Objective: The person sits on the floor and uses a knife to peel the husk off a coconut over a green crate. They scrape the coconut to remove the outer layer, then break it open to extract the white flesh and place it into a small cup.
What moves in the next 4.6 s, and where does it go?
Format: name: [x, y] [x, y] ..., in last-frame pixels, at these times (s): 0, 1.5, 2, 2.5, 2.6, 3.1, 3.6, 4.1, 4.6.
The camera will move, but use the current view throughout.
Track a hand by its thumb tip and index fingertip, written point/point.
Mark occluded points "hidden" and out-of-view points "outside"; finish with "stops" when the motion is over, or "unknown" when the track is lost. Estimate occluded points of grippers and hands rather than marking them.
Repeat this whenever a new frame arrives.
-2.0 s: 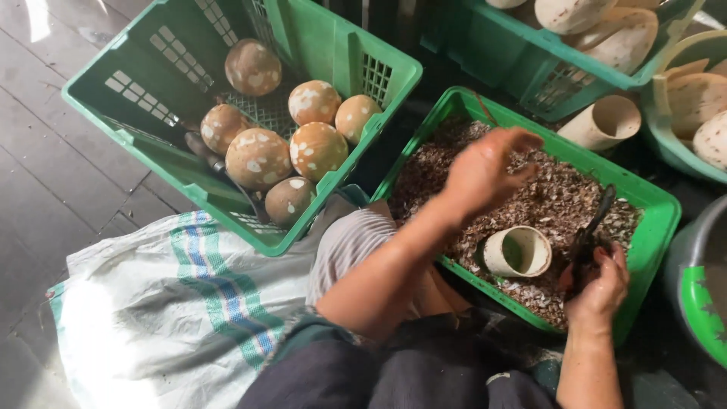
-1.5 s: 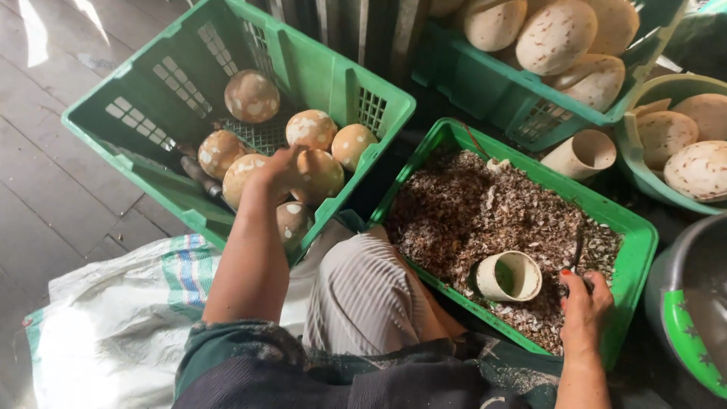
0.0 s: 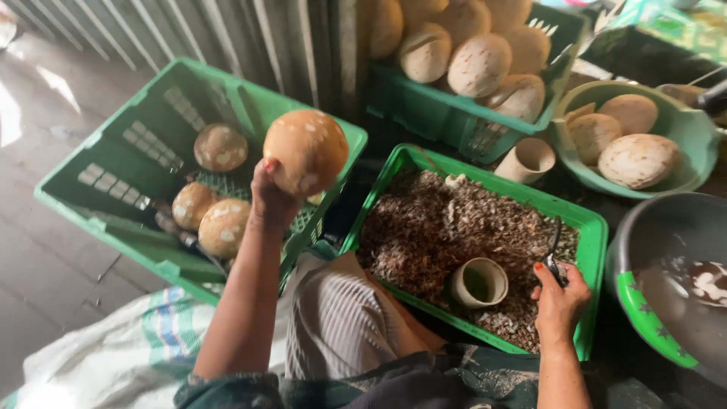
brown coconut with white patches: [306, 151] [498, 275] [502, 280] [499, 281] [500, 281] [501, 277] [499, 278] [506, 271] [504, 278]
black curved peeling knife: [553, 258] [546, 258] [639, 296] [688, 333] [682, 282] [610, 260] [535, 271] [504, 261] [539, 260]
left hand: [274, 163]/[297, 143] [489, 312]/[498, 238] [490, 303]/[489, 232] [484, 294]/[489, 228] [483, 292]/[487, 225] [485, 310]/[500, 226] [506, 317]/[495, 244] [507, 317]/[511, 248] [508, 317]/[513, 251]
right hand: [540, 266]/[547, 265] [552, 256]/[551, 272] [652, 308]/[648, 313] [670, 296]/[667, 298] [673, 287]/[675, 286] [593, 261]/[599, 252] [525, 265]/[520, 260] [519, 273]/[513, 267] [532, 264]/[527, 253]

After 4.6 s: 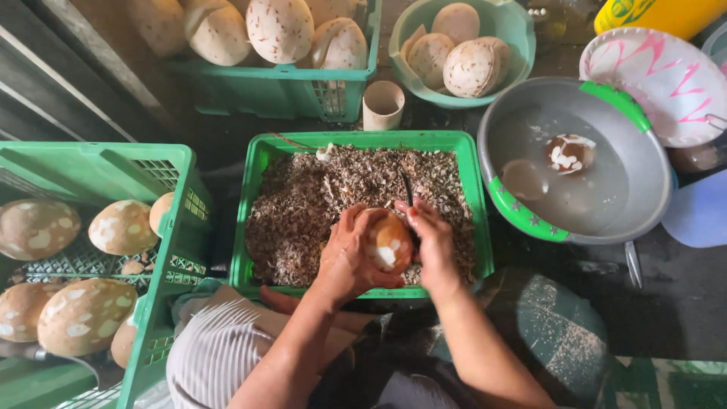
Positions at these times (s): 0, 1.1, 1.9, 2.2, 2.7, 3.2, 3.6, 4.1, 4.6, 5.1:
black curved peeling knife: [410, 207] [413, 202] [412, 206] [409, 205] [389, 216] [408, 198] [368, 228] [412, 200] [413, 204] [405, 199]
left hand: [402, 276]/[383, 211] [408, 272]/[380, 206] [406, 270]/[382, 203] [405, 270]/[383, 205] [407, 267]/[378, 192] [407, 266]/[380, 203] [403, 258]/[378, 201] [411, 269]/[382, 204] [407, 273]/[376, 202] [397, 272]/[365, 204]
right hand: [405, 214]/[399, 205] [407, 209]/[400, 198] [407, 209]/[398, 203] [403, 209]/[395, 197] [392, 222]/[390, 216] [401, 209]/[394, 201] [378, 233]/[375, 222] [407, 202]/[396, 194] [403, 202]/[393, 197] [401, 208]/[393, 200]

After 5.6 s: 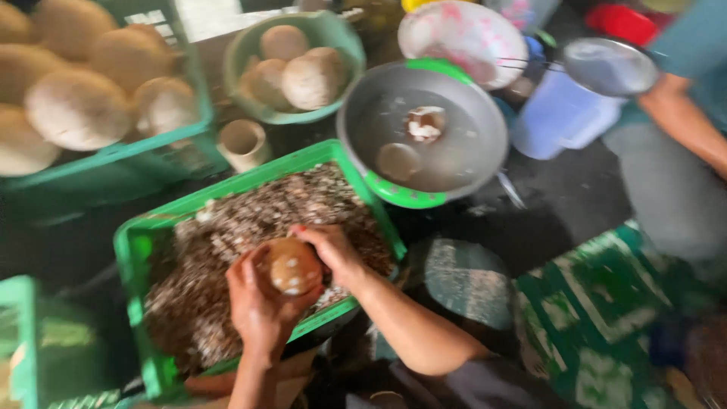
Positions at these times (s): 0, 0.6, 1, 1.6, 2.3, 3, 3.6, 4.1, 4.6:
black curved peeling knife: [300, 238] [302, 256] [294, 234] [300, 225] [307, 230] [305, 229] [303, 228] [273, 269] [274, 273]
left hand: [317, 290]/[265, 249] [317, 290]/[273, 237] [315, 292]/[270, 240] [320, 296]/[274, 240] [322, 294]/[283, 243] [317, 300]/[277, 241] [324, 296]/[275, 240] [315, 291]/[277, 239] [320, 293]/[271, 238]
right hand: [300, 234]/[291, 234] [294, 268]/[282, 252] [289, 249]/[279, 242] [292, 234]/[287, 238] [299, 224]/[292, 226] [293, 252]/[286, 250] [296, 240]/[289, 234] [280, 271]/[273, 256] [289, 269]/[284, 259]

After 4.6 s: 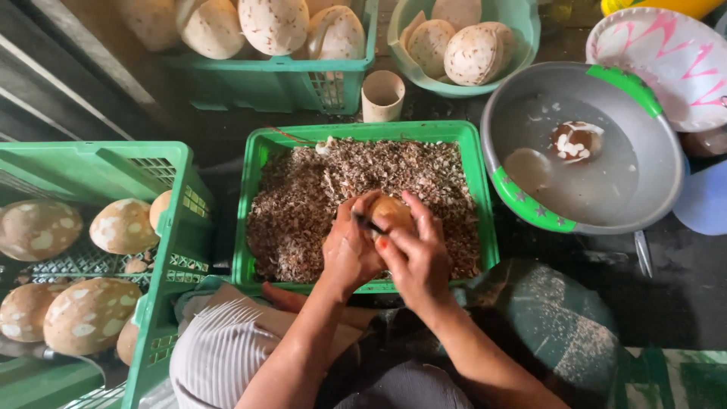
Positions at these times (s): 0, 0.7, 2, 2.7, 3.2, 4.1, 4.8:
black curved peeling knife: [371, 226] [412, 193] [407, 192] [405, 194] [401, 192] [400, 200] [407, 194]
right hand: [388, 228]/[385, 216] [407, 198]/[395, 191] [399, 198]/[392, 194] [399, 196]/[391, 204] [400, 203]/[392, 204] [391, 209]/[388, 206] [398, 202]/[394, 193]

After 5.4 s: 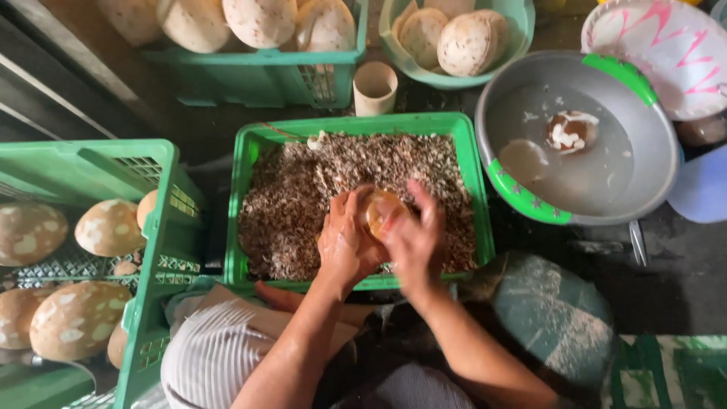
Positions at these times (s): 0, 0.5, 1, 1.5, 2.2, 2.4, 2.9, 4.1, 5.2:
left hand: [398, 248]/[373, 186] [406, 256]/[377, 188] [407, 258]/[377, 189] [400, 252]/[379, 187] [401, 264]/[388, 193] [406, 256]/[379, 183] stops
right hand: [382, 221]/[380, 205] [403, 185]/[397, 181] [405, 190]/[397, 182] [385, 219]/[381, 210] [407, 181]/[397, 178] [399, 189]/[392, 192] stops

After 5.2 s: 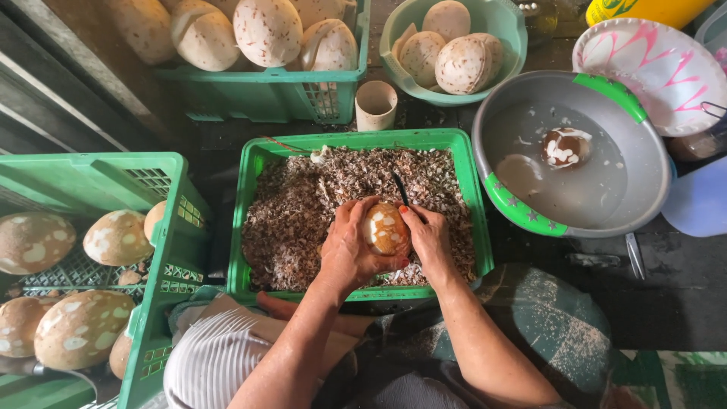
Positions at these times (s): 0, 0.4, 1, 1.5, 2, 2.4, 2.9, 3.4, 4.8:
black curved peeling knife: [404, 200] [405, 199] [404, 200] [406, 199] [406, 196] [409, 199] [379, 215] [365, 233] [383, 210]
left hand: [409, 266]/[376, 198] [409, 267]/[377, 198] [407, 265]/[376, 198] [405, 269]/[377, 201] [405, 270]/[377, 202] [404, 269]/[372, 199] [401, 270]/[377, 201] [394, 267]/[374, 203] [396, 257]/[384, 199]
right hand: [399, 207]/[392, 206] [399, 207]/[393, 206] [399, 209]/[391, 208] [397, 204]/[393, 204] [402, 199]/[394, 199] [401, 209]/[392, 198] [386, 223]/[379, 219] [379, 235]/[374, 220] [384, 219]/[381, 208]

